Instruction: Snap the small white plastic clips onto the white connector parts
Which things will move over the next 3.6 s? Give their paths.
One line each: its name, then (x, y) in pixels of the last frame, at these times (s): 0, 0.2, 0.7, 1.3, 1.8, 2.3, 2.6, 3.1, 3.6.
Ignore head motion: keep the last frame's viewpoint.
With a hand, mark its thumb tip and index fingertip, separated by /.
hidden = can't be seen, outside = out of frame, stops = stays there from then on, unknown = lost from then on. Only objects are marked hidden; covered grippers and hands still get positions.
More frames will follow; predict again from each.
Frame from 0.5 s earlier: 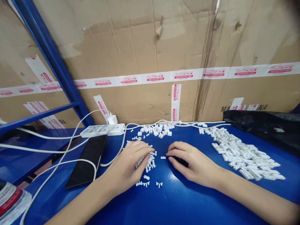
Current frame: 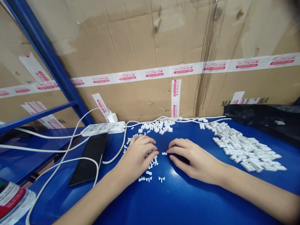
small white plastic clip: hidden hidden (155, 146) (164, 155) (165, 159) (166, 161) (166, 162) hidden hidden
white connector part: hidden hidden hidden (166, 158) (168, 161) (169, 163) (169, 163) hidden hidden
left hand: (157, 151)/(160, 153) (156, 153)/(158, 157) (156, 145)/(152, 143) (167, 156)/(162, 157) (165, 156)/(168, 163) (167, 159)/(170, 169) (168, 159)/(171, 173) (154, 154)/(154, 158) (160, 158)/(164, 162)
right hand: (172, 156)/(167, 159) (172, 157)/(167, 160) (173, 155)/(165, 155) (172, 165)/(164, 160) (172, 166)/(170, 164) (172, 166)/(170, 165) (173, 166)/(171, 166) (173, 146)/(169, 142) (175, 142)/(170, 134)

